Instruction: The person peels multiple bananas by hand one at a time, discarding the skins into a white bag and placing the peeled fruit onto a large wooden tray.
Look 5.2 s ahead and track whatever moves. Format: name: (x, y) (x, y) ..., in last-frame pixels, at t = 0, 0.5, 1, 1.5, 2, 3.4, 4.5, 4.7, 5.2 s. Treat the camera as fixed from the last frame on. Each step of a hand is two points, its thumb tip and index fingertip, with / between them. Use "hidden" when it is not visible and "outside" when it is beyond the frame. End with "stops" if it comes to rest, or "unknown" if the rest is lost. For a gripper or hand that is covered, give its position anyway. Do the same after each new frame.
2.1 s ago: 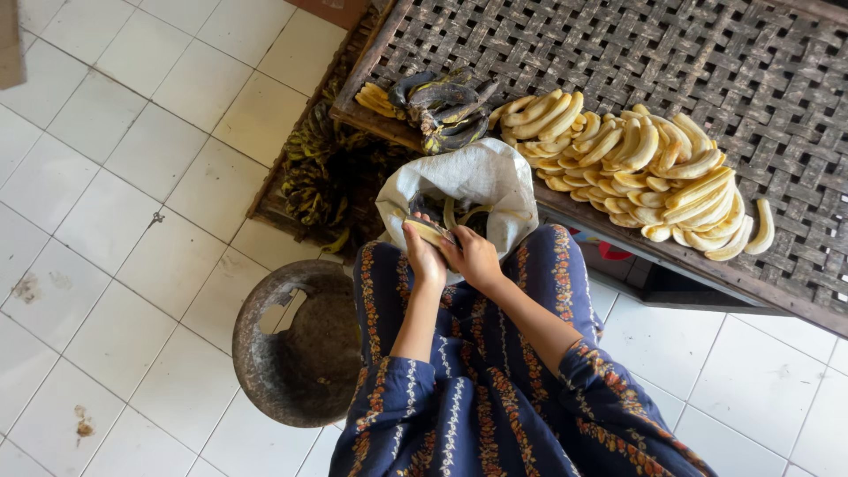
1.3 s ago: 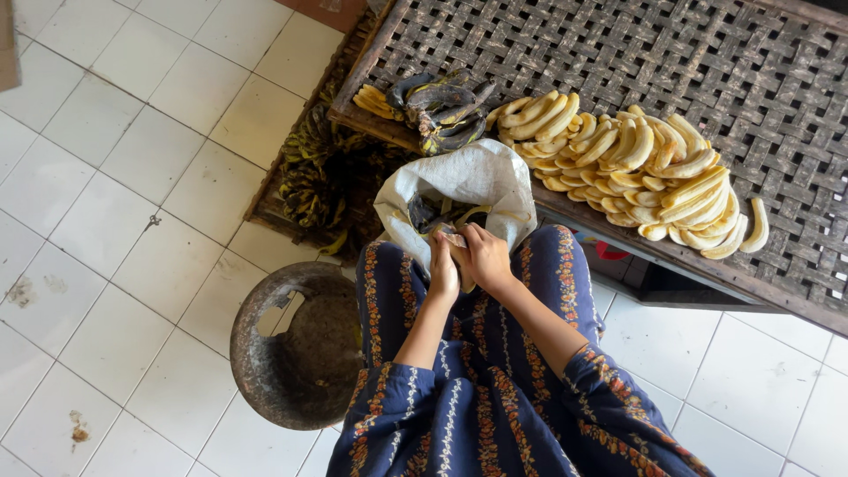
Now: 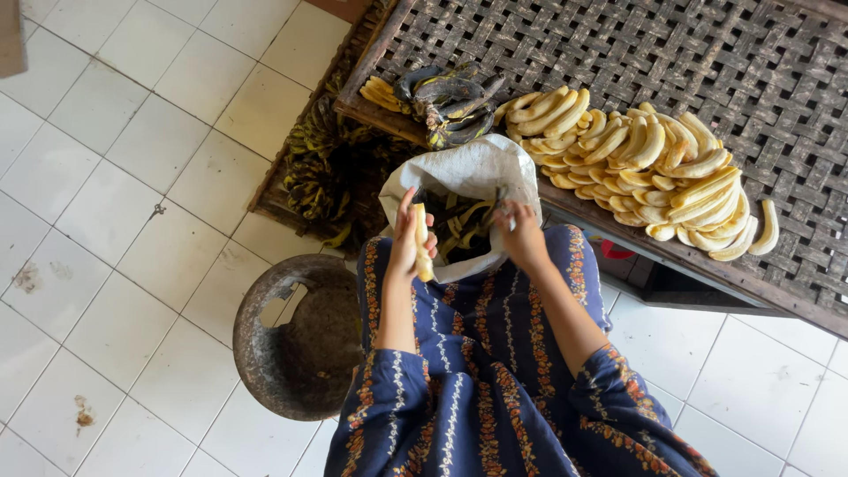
small knife with teal handle: (511, 225) (471, 250) (497, 228) (492, 235) (452, 267) (495, 250) (449, 271) (449, 269) (457, 259)
banana: (421, 241) (451, 245) (442, 245) (421, 240) (429, 244) (457, 260) (429, 254) (431, 254) (445, 263)
left hand: (411, 211)/(413, 191) (433, 210)/(451, 204) (435, 209)/(452, 212) (405, 214)/(417, 205) (405, 221)/(415, 214) (436, 228)/(457, 215) (406, 226)/(414, 220) (412, 227)/(418, 221) (433, 227)/(440, 225)
right hand: (497, 213)/(507, 201) (463, 252)/(460, 250) (476, 241)/(496, 217) (474, 232)/(481, 230) (459, 279)/(446, 253) (461, 243)/(453, 222) (457, 288)/(443, 254) (459, 284)/(445, 253) (464, 274)/(450, 246)

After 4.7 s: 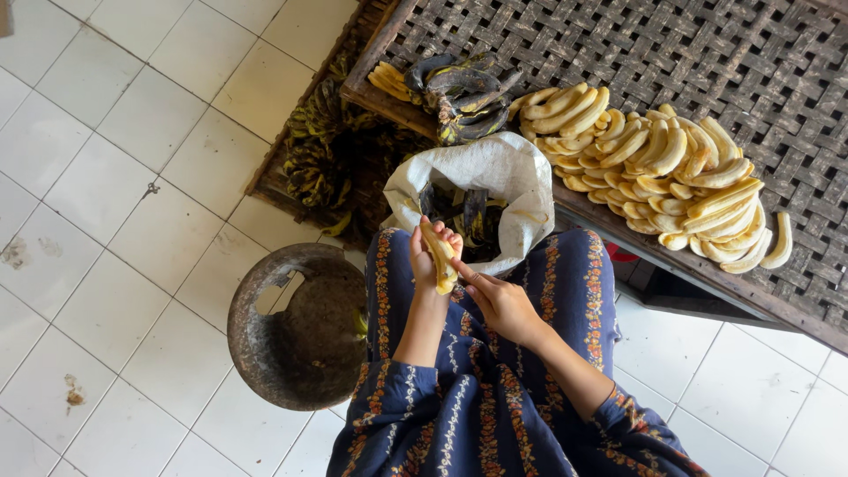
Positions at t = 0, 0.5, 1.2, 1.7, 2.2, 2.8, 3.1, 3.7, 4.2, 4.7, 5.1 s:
small knife with teal handle: (458, 274) (467, 264) (499, 227) (507, 229) (520, 261) (604, 142) (592, 158) (603, 161) (585, 161) (525, 204) (520, 234)
banana: (437, 254) (452, 264) (455, 267) (441, 260) (463, 244) (609, 128) hidden hidden hidden hidden hidden
banana: hidden hidden hidden hidden hidden hidden hidden (486, 85) (520, 121) (496, 198) (426, 206)
left hand: (419, 225)/(426, 220) (441, 227)/(449, 226) (451, 232)/(466, 225) (437, 230)/(437, 225) (449, 211)/(446, 209) (529, 121)/(520, 111) (503, 134)/(493, 105) (492, 75)/(488, 97) (533, 133)/(522, 124) (518, 213)/(515, 207) (417, 207)/(420, 184)
right hand: (468, 290)/(455, 257) (473, 280)/(460, 251) (487, 242)/(495, 214) (501, 237)/(507, 204) (510, 229)/(498, 225) (594, 142)/(609, 132) (589, 160)/(599, 140) (596, 160)/(606, 144) (585, 161)/(596, 133) (526, 211)/(535, 202) (517, 202)/(511, 207)

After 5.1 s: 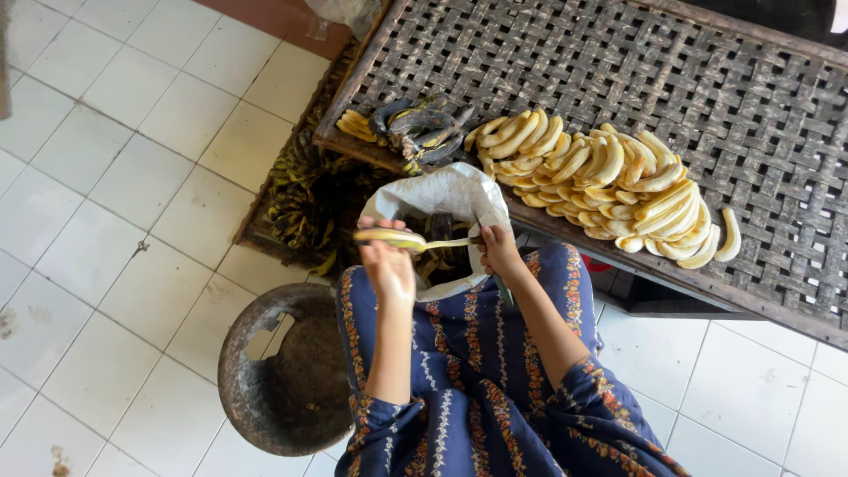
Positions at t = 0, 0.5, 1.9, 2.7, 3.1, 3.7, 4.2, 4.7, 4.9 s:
small knife with teal handle: (490, 258) (437, 267) (441, 272) (473, 277) (477, 272) (447, 261) (424, 302) stops
banana: (390, 238) (418, 269) (431, 278) (436, 281) (429, 281) (407, 278) (407, 275) (408, 283) (410, 283)
left hand: (380, 240)/(383, 219) (400, 257)/(408, 250) (423, 259)/(423, 248) (446, 285)/(435, 243) (437, 286)/(434, 254) (389, 252)/(406, 243) (385, 253)/(392, 238) (381, 263)/(393, 255) (385, 266)/(398, 260)
right hand: (484, 229)/(480, 234) (435, 276)/(438, 267) (439, 279)/(445, 271) (460, 249)/(450, 256) (482, 240)/(466, 245) (444, 267)/(441, 251) (431, 315)/(416, 288) (436, 313)/(422, 283) (436, 312)/(422, 279)

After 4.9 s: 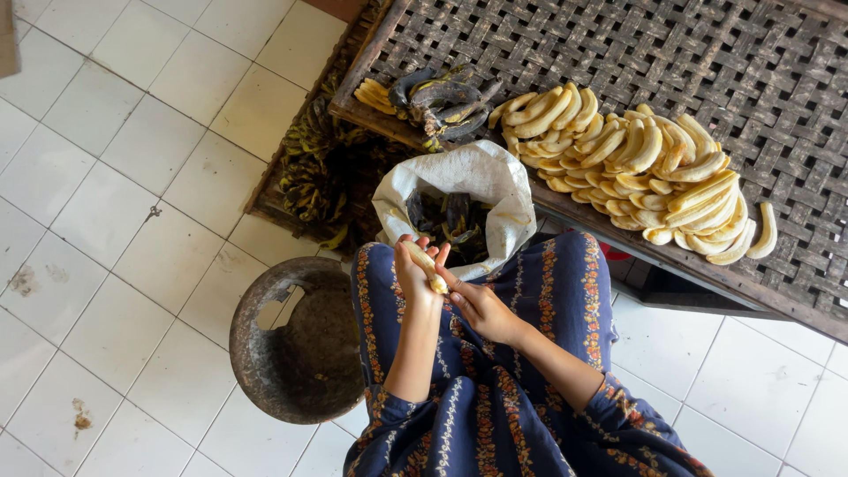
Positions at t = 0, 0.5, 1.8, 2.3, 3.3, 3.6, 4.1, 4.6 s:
small knife with teal handle: (447, 286) hidden (583, 151) (562, 177) (565, 159) (508, 206) (482, 231) (513, 252)
banana: (425, 265) (441, 271) (597, 129) stops
banana: hidden hidden hidden (483, 102) (490, 97) (481, 209) (461, 239) (378, 232)
left hand: (398, 245)/(412, 239) (418, 244)/(431, 242) (495, 158)/(488, 141) (485, 122)/(462, 106) (506, 114)/(502, 107) (492, 218)/(485, 191) (463, 239)/(467, 222) (372, 236)/(359, 216)
right hand: (452, 296)/(439, 262) (455, 279)/(443, 245) (571, 157)/(590, 133) (555, 174)/(561, 153) (559, 168)/(573, 137) (509, 213)/(511, 181) (484, 228)/(491, 225) (516, 202)/(503, 213)

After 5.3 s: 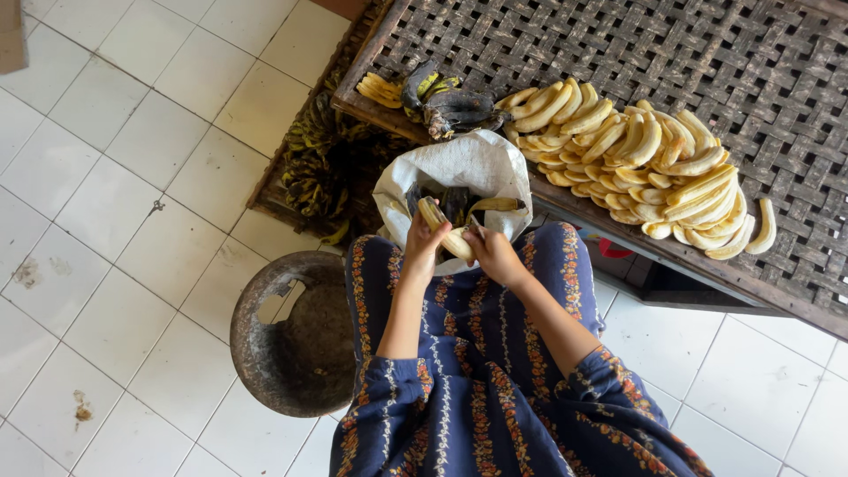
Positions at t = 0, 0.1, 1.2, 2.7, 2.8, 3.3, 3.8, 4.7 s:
small knife with teal handle: (482, 241) (487, 251) (473, 224) (496, 243) (471, 216) (539, 212) (580, 161) (576, 180)
banana: (445, 231) (450, 232) (416, 243) (457, 262) (457, 262) (507, 205) (605, 120) (605, 120)
left hand: (448, 225)/(435, 200) (451, 232)/(438, 202) (398, 214)/(411, 207) (440, 235)/(454, 226) (446, 237)/(455, 233) (461, 225)/(460, 212) (490, 179)/(491, 164) (466, 102)/(473, 118)
right hand: (465, 234)/(463, 240) (471, 230)/(467, 237) (480, 234)/(477, 211) (471, 232)/(466, 201) (478, 228)/(473, 203) (522, 206)/(521, 199) (572, 167)/(582, 145) (566, 177)/(574, 157)

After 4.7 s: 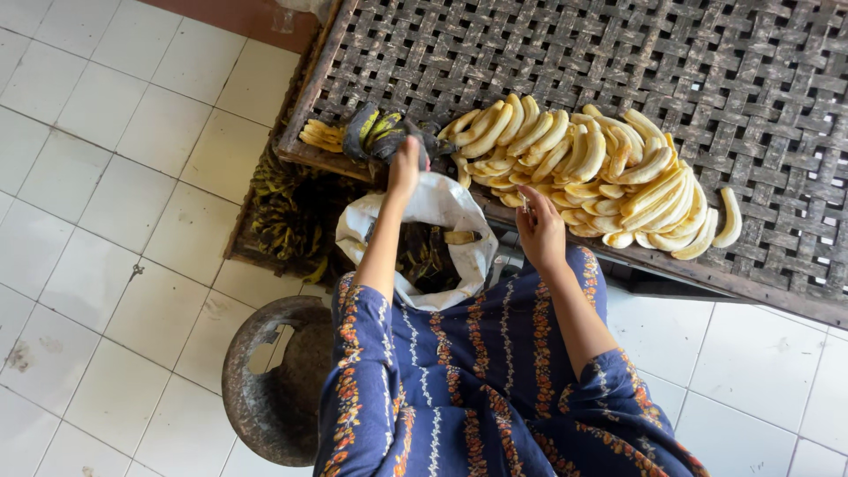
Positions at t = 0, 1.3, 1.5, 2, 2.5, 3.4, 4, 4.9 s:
small knife with teal handle: (527, 209) (463, 283) (444, 290) (475, 288) (417, 285) (458, 287) (477, 266) (405, 325)
banana: (413, 143) (402, 275) (359, 275) (333, 281) (400, 283) (413, 301) (398, 296) (388, 298)
left hand: (410, 136)/(422, 148) (420, 280)/(409, 263) (364, 279)/(352, 257) (296, 278)/(316, 274) (382, 268)/(395, 271) (420, 302)/(413, 256) (392, 272)/(394, 265) (356, 281)/(368, 273)
right hand: (518, 207)/(522, 186) (453, 246)/(446, 261) (432, 251)/(424, 266) (462, 243)/(460, 249) (411, 296)/(421, 281) (444, 264)/(437, 271) (470, 252)/(465, 246) (409, 332)/(393, 300)

